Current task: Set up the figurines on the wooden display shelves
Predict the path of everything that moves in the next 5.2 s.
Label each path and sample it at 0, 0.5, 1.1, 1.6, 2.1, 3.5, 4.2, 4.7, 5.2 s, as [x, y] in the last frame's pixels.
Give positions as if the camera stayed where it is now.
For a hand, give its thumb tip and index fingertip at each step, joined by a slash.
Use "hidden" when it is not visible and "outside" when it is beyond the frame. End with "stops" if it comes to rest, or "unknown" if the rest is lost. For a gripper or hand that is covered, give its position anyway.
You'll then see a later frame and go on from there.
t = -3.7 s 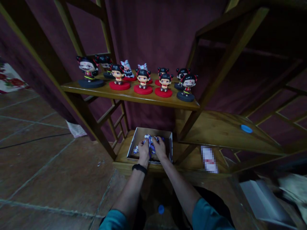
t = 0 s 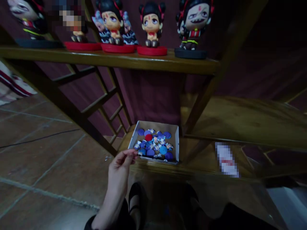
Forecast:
bunch of black-haired doll figurines: [115, 27] [115, 27] [115, 27] [115, 27] [105, 26] hidden [150, 133] [150, 135] [145, 142]
left hand: [133, 154]/[134, 151] [130, 153]/[130, 152] [108, 150]/[110, 139] unknown

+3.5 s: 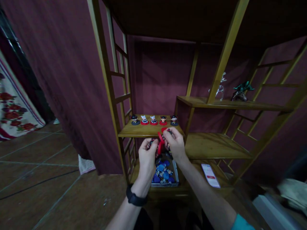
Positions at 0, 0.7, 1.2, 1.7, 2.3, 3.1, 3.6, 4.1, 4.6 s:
bunch of black-haired doll figurines: [160, 143] [158, 162] [158, 164] [158, 168] stops
red round base: [166, 131] [166, 131] [166, 131] [166, 131] [163, 130] [158, 163] [174, 177] stops
bunch of two white-haired dolls and one black-haired doll: [144, 119] [144, 119] [144, 119] [144, 119] [144, 119] [147, 119] [152, 119] [149, 116] hidden
pair of black-haired doll figurines: [168, 120] [168, 120] [168, 120] [168, 120] [168, 120] [168, 120] [163, 119] [161, 117] [166, 131]
right hand: [165, 132]/[164, 135] [161, 157]/[161, 156] [162, 157]/[161, 158] [166, 159]/[164, 161] [163, 132]/[160, 127] [163, 163]/[156, 159] [159, 119]/[161, 117] [160, 115]/[161, 117] [164, 119]/[163, 124]

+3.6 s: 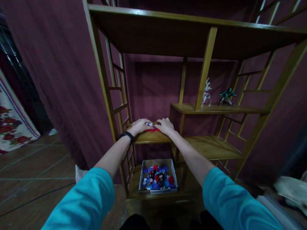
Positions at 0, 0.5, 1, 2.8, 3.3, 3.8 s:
bunch of two white-haired dolls and one black-haired doll: [149, 126] [146, 123] hidden [148, 168] [155, 168] [155, 168]
pair of black-haired doll figurines: [159, 126] [157, 124] [160, 137] hidden [165, 175] hidden
left hand: [153, 128]/[152, 125] [149, 123]/[147, 122] unknown
right hand: [155, 125]/[157, 123] [156, 122]/[157, 124] [158, 126]/[158, 131] unknown

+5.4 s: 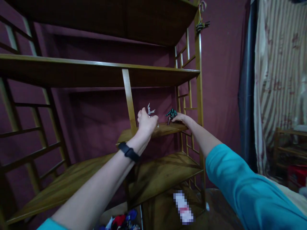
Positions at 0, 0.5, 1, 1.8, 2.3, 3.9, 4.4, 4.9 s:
clear glass deer figurine: hidden hidden [153, 161] [123, 213] outside stops
dark green action figure: [172, 116] [174, 114] [210, 174] outside [136, 224] outside outside [128, 228]
right hand: [170, 122]/[171, 119] [177, 120]/[179, 119] [209, 194]/[204, 187] outside outside outside/[132, 225] outside outside

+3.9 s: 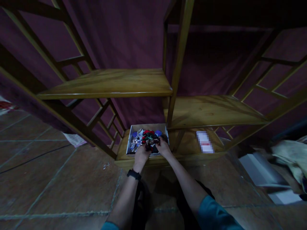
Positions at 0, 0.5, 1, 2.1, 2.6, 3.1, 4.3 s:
left hand: [150, 151]/[148, 148] [150, 149]/[149, 145] [159, 146]/[157, 143] [159, 164]/[158, 163] [165, 162]/[165, 161] [159, 144]/[156, 142] [145, 144]/[146, 143]
right hand: [157, 144]/[158, 137] [158, 150]/[156, 150] [157, 161]/[158, 154] [164, 168]/[164, 169] [170, 163]/[167, 161] [171, 158]/[169, 157] [159, 142]/[158, 138]

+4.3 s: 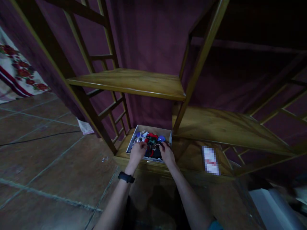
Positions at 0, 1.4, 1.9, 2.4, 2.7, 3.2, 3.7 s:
dark green action figure: [153, 144] [155, 140] [156, 142] [160, 142] [161, 147] [164, 147] [164, 147]
left hand: [147, 146]/[148, 146] [156, 147]/[155, 146] [160, 149]/[158, 146] [161, 150]/[157, 145] [157, 153]/[157, 149] [157, 154]/[159, 148] [159, 155]/[161, 148]

